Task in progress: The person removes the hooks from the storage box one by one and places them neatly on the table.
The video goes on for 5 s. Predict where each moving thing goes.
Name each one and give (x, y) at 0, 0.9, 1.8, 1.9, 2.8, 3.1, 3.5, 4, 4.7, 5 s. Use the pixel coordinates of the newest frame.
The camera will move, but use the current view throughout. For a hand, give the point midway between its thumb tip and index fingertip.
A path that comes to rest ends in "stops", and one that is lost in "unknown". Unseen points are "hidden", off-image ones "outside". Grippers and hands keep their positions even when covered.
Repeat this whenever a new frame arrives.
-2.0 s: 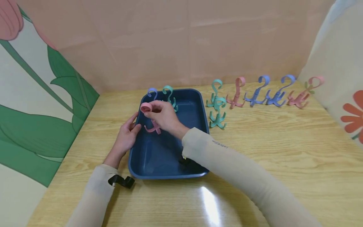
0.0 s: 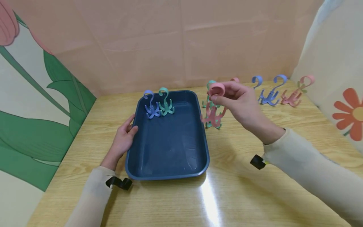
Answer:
pink plastic hook: (214, 107) (242, 109) (239, 115) (239, 115) (237, 114) stops
right hand: (218, 93) (248, 96) (247, 97) (247, 97) (244, 98) (243, 99) (243, 96) (238, 87) (199, 85) (183, 83)

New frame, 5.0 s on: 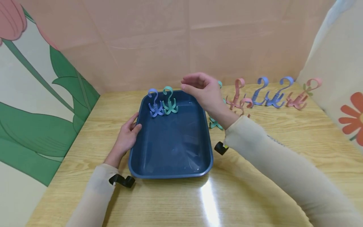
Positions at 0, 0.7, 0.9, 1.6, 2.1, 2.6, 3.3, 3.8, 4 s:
right hand: (189, 82) (181, 84) (181, 85) (172, 86) (172, 88) (171, 92) (170, 90) (171, 84) (172, 83)

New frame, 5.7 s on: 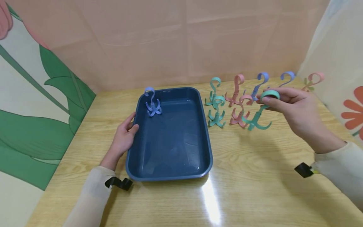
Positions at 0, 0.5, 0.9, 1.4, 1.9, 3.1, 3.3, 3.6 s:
green plastic hook: (260, 112) (272, 112) (270, 111) (267, 111) (267, 112) (265, 116) stops
right hand: (271, 97) (283, 98) (280, 96) (276, 98) (277, 101) (277, 91) (266, 87) (238, 85)

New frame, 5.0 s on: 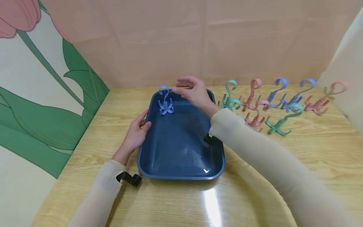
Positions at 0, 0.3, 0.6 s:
right hand: (182, 84) (176, 84) (170, 85)

